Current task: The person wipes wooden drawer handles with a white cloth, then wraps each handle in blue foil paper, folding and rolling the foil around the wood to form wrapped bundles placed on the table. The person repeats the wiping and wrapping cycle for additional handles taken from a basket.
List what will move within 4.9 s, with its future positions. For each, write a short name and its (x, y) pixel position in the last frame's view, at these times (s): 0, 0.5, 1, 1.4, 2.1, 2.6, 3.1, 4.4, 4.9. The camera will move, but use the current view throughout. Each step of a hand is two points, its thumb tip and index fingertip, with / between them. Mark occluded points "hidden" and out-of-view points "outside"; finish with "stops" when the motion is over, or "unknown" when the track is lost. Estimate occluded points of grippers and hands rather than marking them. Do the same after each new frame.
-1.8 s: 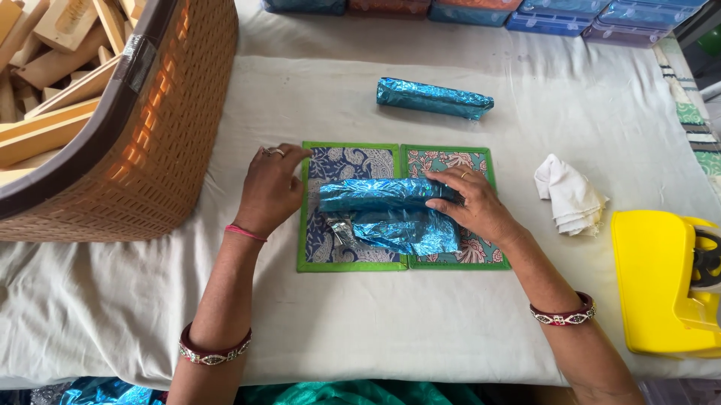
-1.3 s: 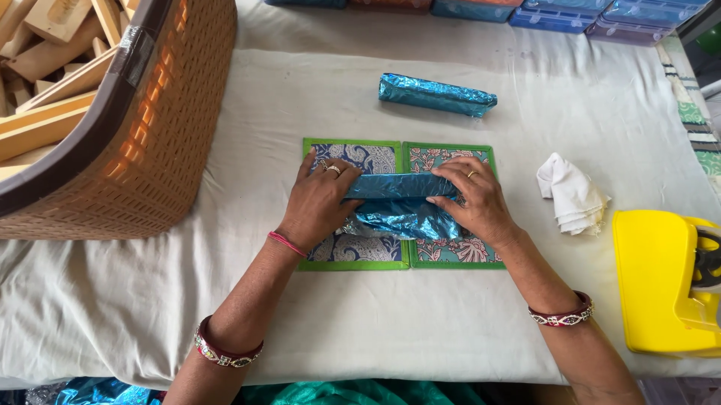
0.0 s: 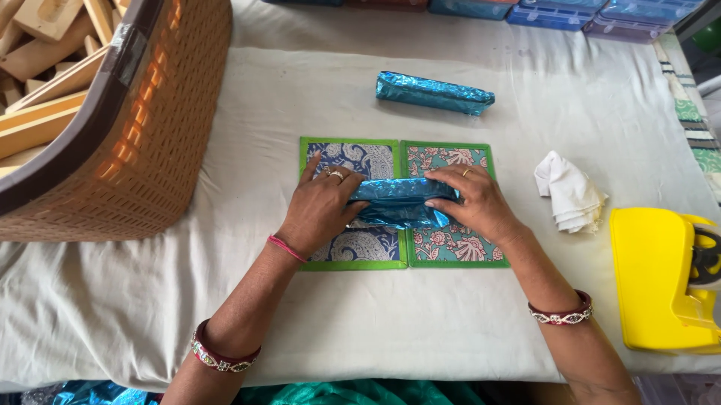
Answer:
right hand: (428, 205)/(427, 176) (454, 188)/(453, 165) (454, 200)/(459, 198) (451, 203)/(451, 194) (444, 208)/(454, 197) (450, 209)/(459, 197) (440, 194)/(435, 169) (461, 214)/(455, 171) (428, 214)/(417, 175)

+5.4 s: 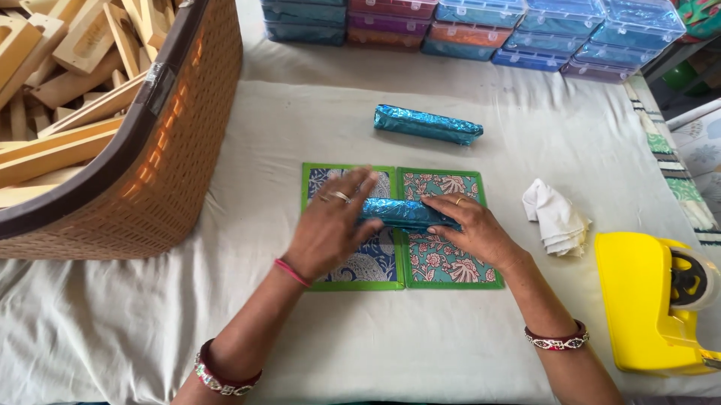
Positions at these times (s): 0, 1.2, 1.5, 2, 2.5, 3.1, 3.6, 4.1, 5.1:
blue foil-wrapped handle: (403, 214) (414, 146) (416, 140) (420, 143) (421, 143) (420, 144) (420, 144) (421, 143) (421, 135)
left hand: (374, 220)/(371, 175) (363, 221)/(363, 187) (363, 222)/(362, 191) stops
right hand: (430, 234)/(422, 198) (436, 165)/(436, 139) (437, 161)/(440, 136) (461, 167)/(471, 139) (459, 162)/(466, 140) (479, 153)/(486, 140) (471, 162)/(482, 135) (480, 162)/(484, 135) (436, 151)/(435, 132)

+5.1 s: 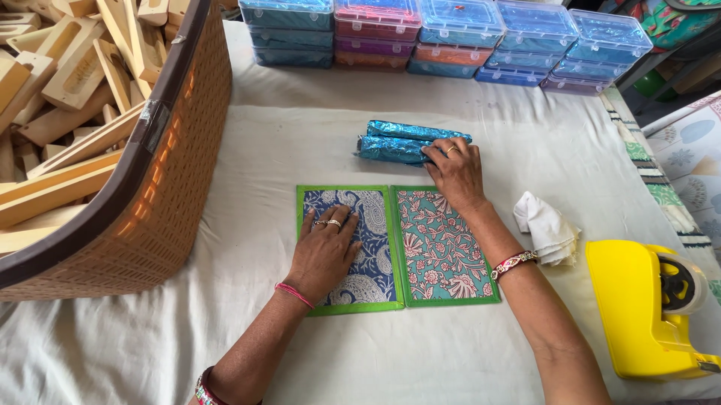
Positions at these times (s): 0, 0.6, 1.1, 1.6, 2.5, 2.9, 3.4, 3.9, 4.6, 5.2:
slotted wooden drawer handle: (54, 190) (54, 190) (54, 190) (54, 190) (54, 190) (54, 190) (54, 190) (54, 190) (54, 190) (67, 154)
slotted wooden drawer handle: hidden hidden hidden hidden outside outside outside outside outside (49, 188)
left hand: (358, 243)/(354, 215) (357, 242)/(354, 214) (355, 253)/(350, 217) (208, 320)/(203, 283) outside outside outside outside outside (72, 188)/(71, 160)
right hand: (426, 167)/(424, 149) (427, 195)/(426, 177) (512, 220)/(522, 190) (506, 201)/(522, 186) (494, 199)/(503, 192) (495, 204)/(504, 191) stops

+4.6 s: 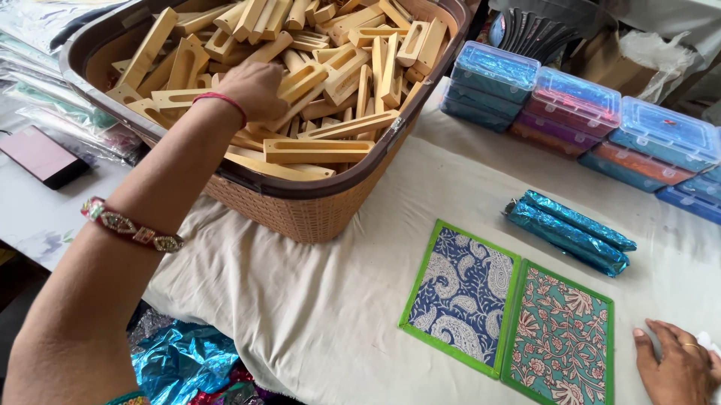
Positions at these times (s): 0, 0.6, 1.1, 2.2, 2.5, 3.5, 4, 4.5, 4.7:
white cloth: (707, 342) (707, 342) (707, 342) outside outside (570, 277) (595, 298) (579, 301) (558, 308)
slotted wooden drawer handle: (318, 151) (324, 143) (291, 56) (654, 359) (668, 345) (500, 307) (514, 320) (519, 305) (538, 299)
slotted wooden drawer handle: (291, 88) (305, 160) (315, 75) (647, 381) (683, 383) (659, 369) stops
left hand: (277, 98)/(271, 87) (311, 165)/(314, 146) (305, 83)/(301, 69) (629, 369)/(623, 355) (657, 363)/(648, 331) (497, 277)/(510, 298) (506, 277)/(522, 308) (499, 321)/(502, 304) (503, 326)/(498, 306)
right hand: (638, 333)/(651, 328) (638, 337)/(652, 330) (639, 335)/(654, 327) (698, 380)/outside (700, 378)/outside (521, 297)/(527, 275) (532, 309)/(542, 291) (525, 314)/(535, 293) (515, 328)/(514, 307)

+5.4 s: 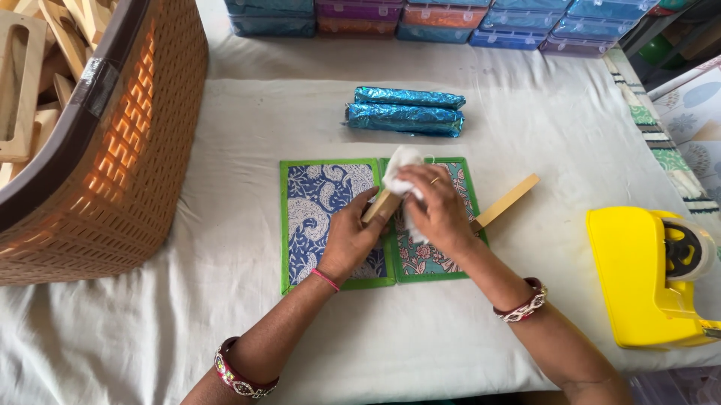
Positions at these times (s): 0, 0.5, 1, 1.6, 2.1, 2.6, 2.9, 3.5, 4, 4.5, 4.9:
white cloth: (403, 173) (369, 203) (381, 194) (411, 189) (414, 194) (382, 219) (400, 198) (413, 169) (417, 172) (400, 197) (417, 175)
slotted wooden drawer handle: (386, 200) (394, 180) (402, 177) (379, 204) (381, 192) (387, 192) (385, 194) (384, 195) (392, 186) (394, 182) (397, 195)
left hand: (385, 217)/(375, 193) (356, 199)/(374, 199) (370, 201)/(378, 213) (368, 187)/(376, 205) (350, 180)/(363, 207) (361, 188)/(369, 221) (363, 190)/(371, 215) (362, 188)/(371, 216) (368, 189)/(380, 209) (370, 191)/(382, 203) (383, 189)/(393, 210)
right hand: (406, 199)/(396, 181) (377, 240)/(364, 220) (393, 223)/(378, 206) (419, 198)/(408, 179) (431, 194)/(419, 187) (385, 229)/(382, 220) (409, 204)/(400, 194) (415, 199)/(402, 183) (418, 200)/(407, 189) (402, 217)/(390, 204) (427, 193)/(415, 172)

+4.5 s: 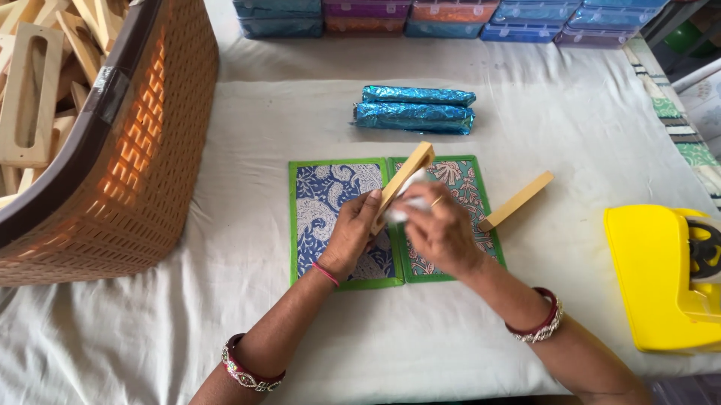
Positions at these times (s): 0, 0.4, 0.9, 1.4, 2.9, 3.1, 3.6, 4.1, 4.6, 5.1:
white cloth: (408, 198) (425, 176) (442, 166) (432, 168) (440, 183) (437, 201) (395, 210) (435, 183) (439, 180) (423, 200)
slotted wooden drawer handle: (402, 183) (405, 197) (405, 193) (397, 192) (398, 213) (396, 210) (386, 203) (394, 208) stops
left hand: (378, 193)/(391, 204) (390, 191)/(401, 212) (389, 197)/(399, 209) (380, 194)/(397, 201) (394, 204)/(403, 205) (395, 201)/(406, 214) (365, 187)/(387, 189) (389, 198)/(401, 221) (385, 198)/(384, 241) (386, 196)/(392, 234)
right hand: (411, 219)/(398, 205) (436, 194)/(422, 173) (450, 181)/(438, 158) (432, 195)/(420, 173) (442, 188)/(433, 157) (438, 186)/(437, 155) (404, 230)/(387, 205) (435, 193)/(430, 172) (434, 198)/(431, 186) (415, 216)/(414, 207)

